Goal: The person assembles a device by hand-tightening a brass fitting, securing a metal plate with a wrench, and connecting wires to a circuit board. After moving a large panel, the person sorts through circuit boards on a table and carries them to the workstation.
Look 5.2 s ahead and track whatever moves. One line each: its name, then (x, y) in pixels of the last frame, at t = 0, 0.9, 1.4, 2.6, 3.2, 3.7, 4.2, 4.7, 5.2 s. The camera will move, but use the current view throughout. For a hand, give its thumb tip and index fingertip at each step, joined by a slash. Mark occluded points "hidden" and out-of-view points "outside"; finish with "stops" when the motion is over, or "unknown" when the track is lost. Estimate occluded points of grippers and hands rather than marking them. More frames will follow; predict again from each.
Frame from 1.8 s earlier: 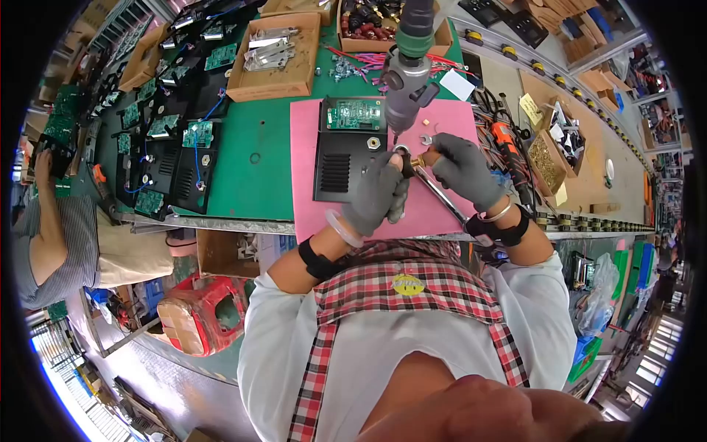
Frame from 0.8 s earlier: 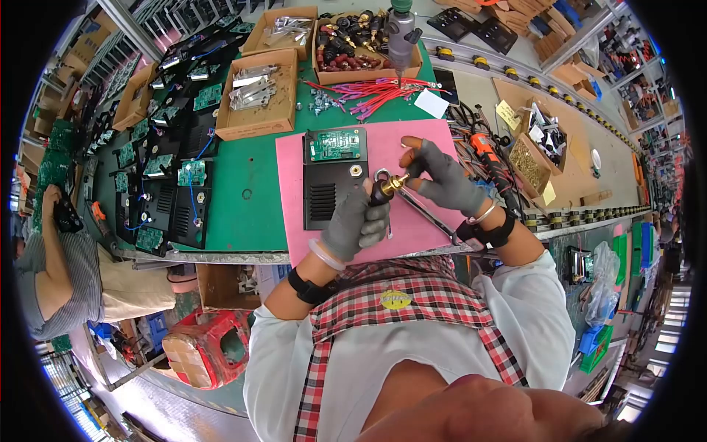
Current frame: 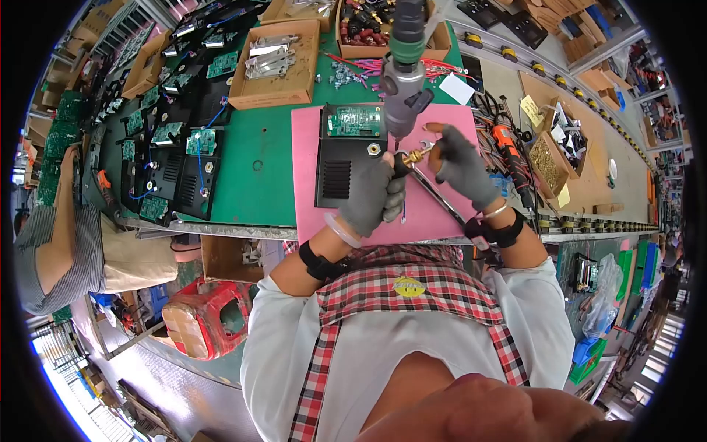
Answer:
black panel with green circuit board: (351, 156) (351, 156) (351, 156) (351, 156) (351, 158) (326, 206) (323, 206) (328, 205) (337, 177)
black connector with brass stud: (403, 162) (406, 158) (387, 155) (371, 197) (344, 242) (322, 252) (328, 244) (332, 249) (351, 215)
black insulating ring: (408, 160) (426, 143) (433, 137) (412, 169) (424, 173) (432, 175) stops
left hand: (388, 156)/(408, 173) (396, 149)/(404, 168) (374, 145)/(380, 166) (352, 186)/(379, 205) (329, 234)/(348, 248) (306, 245)/(326, 262) (313, 248)/(338, 241) (307, 258)/(336, 237) (345, 225)/(360, 211)
right hand: (426, 166)/(425, 133) (423, 154)/(420, 124) (432, 137)/(425, 131) (421, 181)/(413, 160) (379, 183)/(376, 166) (355, 226)/(353, 218) (345, 236)/(345, 226) (349, 240)/(348, 232) (436, 180)/(433, 170)

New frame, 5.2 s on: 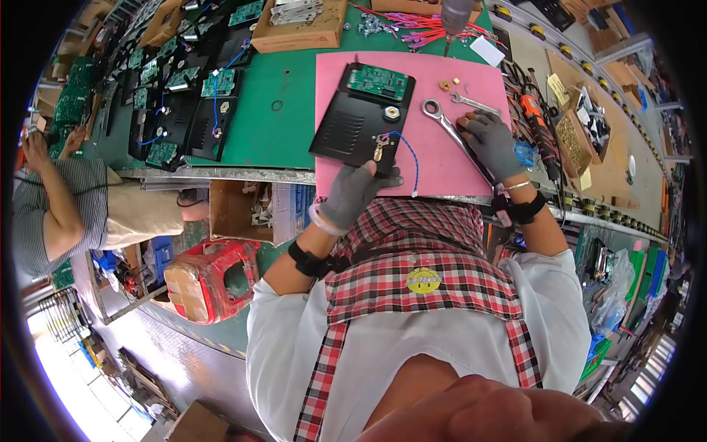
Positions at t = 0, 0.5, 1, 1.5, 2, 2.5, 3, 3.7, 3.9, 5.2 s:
black insulating ring: (463, 123) (428, 134) (379, 152) stops
brass hex nut: hidden hidden hidden hidden hidden hidden (448, 87) (383, 148) stops
right hand: (467, 132)/(464, 121) (394, 156)/(378, 144) (392, 151)/(360, 130) (388, 154)/(381, 148) (394, 157)/(383, 142) (393, 148)/(387, 136) (451, 88)/(449, 80) (391, 130)/(394, 120) (402, 133)/(401, 125) (399, 148)/(391, 136)

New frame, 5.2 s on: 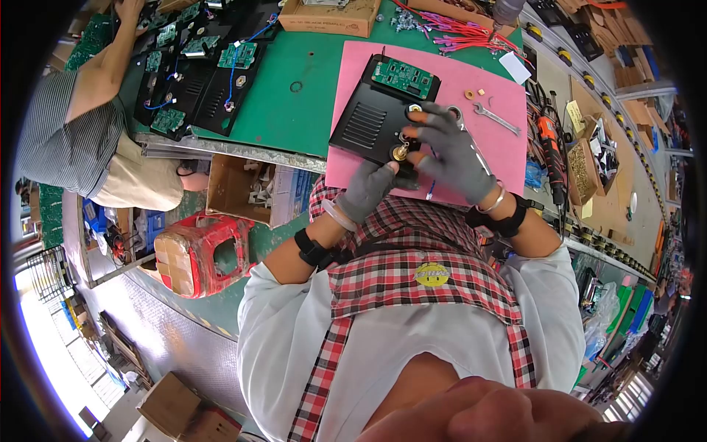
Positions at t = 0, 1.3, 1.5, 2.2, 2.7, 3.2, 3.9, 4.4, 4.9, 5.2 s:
black panel with green circuit board: (384, 112) (399, 117) (397, 116) (397, 120) (392, 120) (414, 116) stops
black connector with brass stud: (398, 154) (430, 159) stops
large ratchet wrench: (477, 155) (473, 166) (461, 159) (460, 171) (452, 189) (508, 149) (489, 149) stops
flat silver metal strip: hidden hidden hidden hidden hidden hidden hidden hidden (359, 5) (412, 146)
black insulating ring: (398, 155) (420, 161) hidden hidden hidden hidden hidden hidden hidden hidden
brass hex nut: (399, 152) (429, 160) stops
left hand: (393, 159)/(409, 151) (370, 134)/(376, 130) (367, 140)/(372, 133) (370, 131)/(378, 133) (370, 137)/(375, 135) (384, 125)/(374, 124) (329, 3)/outside outside (343, 21)/(343, 13) (390, 151)/(397, 138)
right hand: (419, 151)/(413, 138) (477, 166)/(471, 166) (461, 157)/(459, 153) (461, 176)/(460, 180) (453, 189)/(450, 191) (508, 162)/(514, 152) (511, 115)/(512, 111) (475, 97)/(477, 92) (489, 95)/(482, 86) (480, 139)/(472, 123)

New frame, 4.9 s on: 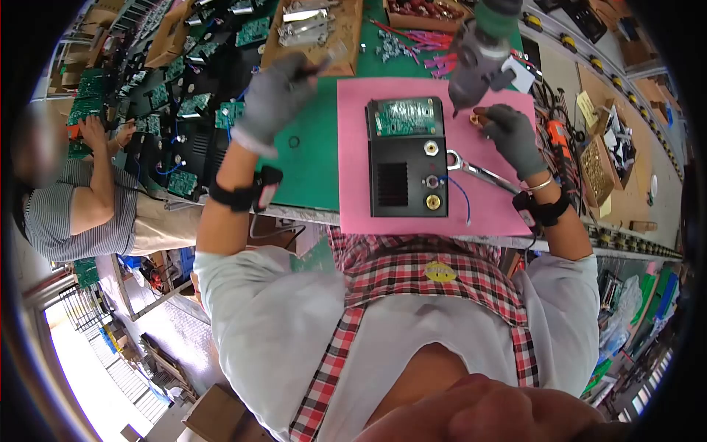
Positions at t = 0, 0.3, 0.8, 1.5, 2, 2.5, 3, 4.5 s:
flat silver metal strip: (329, 59) (407, 202) stops
brass hex nut: hidden (467, 173) (453, 192) (432, 200) stops
brass washer: (475, 119) (475, 119) (475, 119) (475, 119) (473, 126) (466, 143) hidden hidden
left hand: (317, 83)/(315, 72) (386, 209)/(392, 196) (395, 209)/(395, 200) stops
right hand: (486, 125)/(479, 114) (474, 188)/(466, 170) (459, 205)/(447, 186) (465, 183)/(464, 165) (480, 136)/(479, 127) (468, 153)/(465, 142) (439, 208)/(438, 197) (446, 210)/(448, 196)

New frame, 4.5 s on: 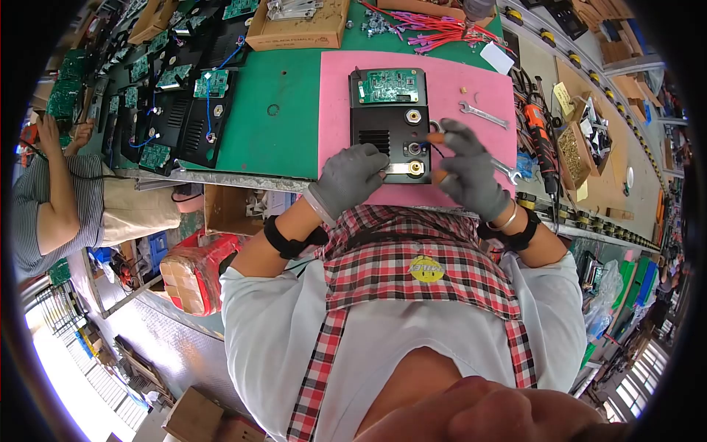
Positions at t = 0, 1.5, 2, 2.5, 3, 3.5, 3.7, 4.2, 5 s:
large ratchet wrench: (497, 165) (497, 165) (497, 165) (497, 165) (497, 165) (456, 142) (465, 140) (450, 171) (449, 193)
small brass nut: (463, 90) (440, 147) (414, 168) (414, 168) (413, 166) (420, 169) stops
left hand: (381, 173)/(383, 164) (380, 175)/(383, 163) (379, 176)/(382, 165) (380, 175)/(382, 163) (380, 174)/(383, 163) (367, 176)/(359, 147) (369, 172)/(357, 150) (370, 168)/(359, 150) (383, 164)/(379, 165)
right hand: (432, 172)/(435, 157) (448, 155)/(440, 147) (419, 178)/(425, 156) (433, 173)/(433, 162) (420, 169)/(418, 156) (464, 153)/(471, 139) (470, 145)/(477, 137) (454, 174)/(449, 164) (447, 197)/(446, 192)

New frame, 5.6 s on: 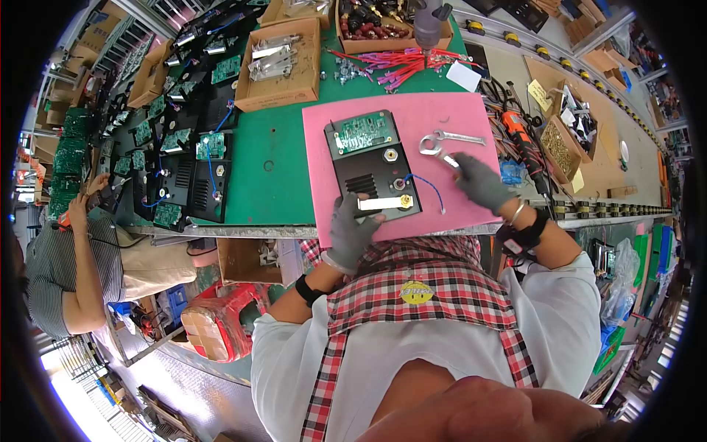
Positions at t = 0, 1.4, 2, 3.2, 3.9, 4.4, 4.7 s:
black panel with green circuit board: (371, 166) (364, 153) stops
left hand: (376, 216)/(362, 200) (400, 171)/(395, 143) (424, 148)/(428, 143) (417, 122)/(423, 133) (413, 123)/(418, 136) (401, 118)/(402, 129) (324, 152)/(329, 161)
right hand: (456, 175)/(453, 155) (463, 127)/(455, 120) (427, 134)/(434, 111) (433, 123)/(429, 115) (429, 125)/(423, 118) (411, 126)/(403, 116) (405, 128)/(402, 124)

